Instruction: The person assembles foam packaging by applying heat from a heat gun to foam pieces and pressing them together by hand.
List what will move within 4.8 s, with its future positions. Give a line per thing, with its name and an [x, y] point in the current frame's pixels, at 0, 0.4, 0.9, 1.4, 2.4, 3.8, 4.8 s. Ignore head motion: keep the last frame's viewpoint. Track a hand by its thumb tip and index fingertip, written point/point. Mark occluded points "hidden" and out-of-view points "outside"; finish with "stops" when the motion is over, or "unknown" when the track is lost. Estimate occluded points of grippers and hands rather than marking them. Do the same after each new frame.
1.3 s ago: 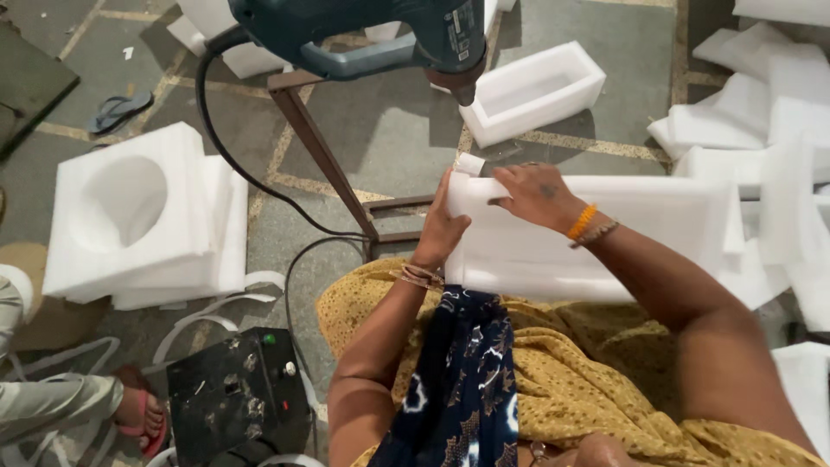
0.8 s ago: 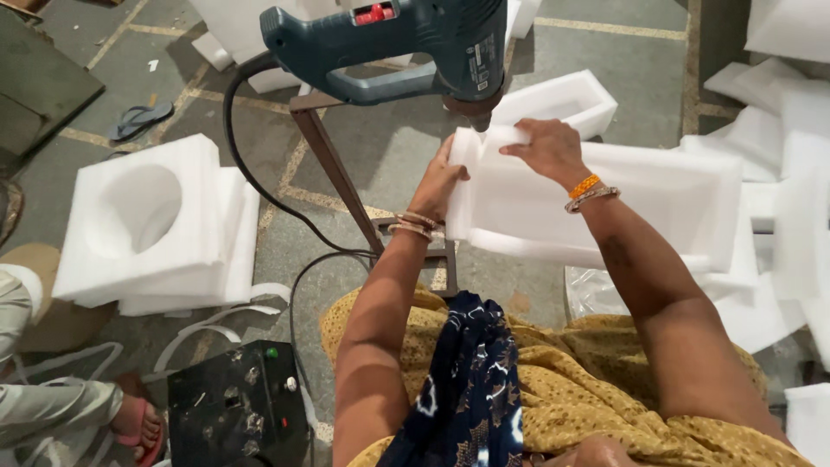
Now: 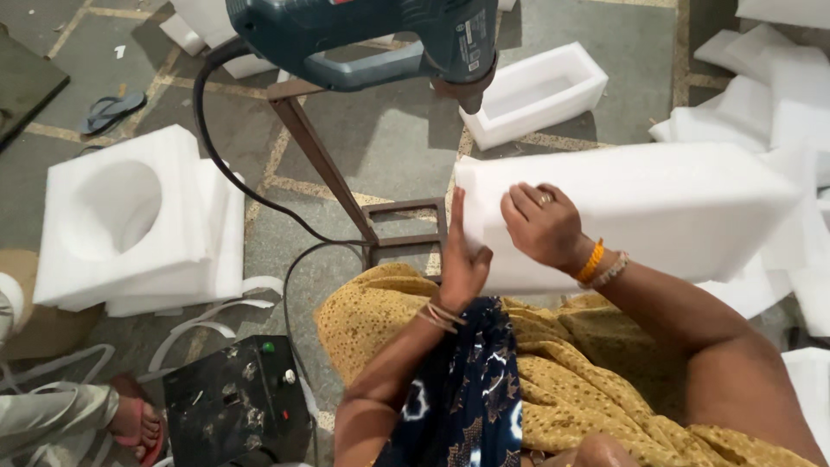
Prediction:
long white foam box: [620, 217] [635, 231] [615, 186] [550, 264] [436, 229] [474, 282] [558, 260]
left hand: [480, 250]/[455, 189] [498, 264]/[483, 205] [566, 204]/[522, 144] [559, 185]/[601, 130] [444, 165]/[442, 130] [523, 299]/[571, 261] [430, 248]/[418, 218]
right hand: [510, 208]/[508, 197] [533, 233]/[531, 217] [683, 169]/[727, 147] [676, 207]/[668, 122] [502, 132]/[508, 105] [597, 284]/[620, 235] [685, 192]/[710, 144]

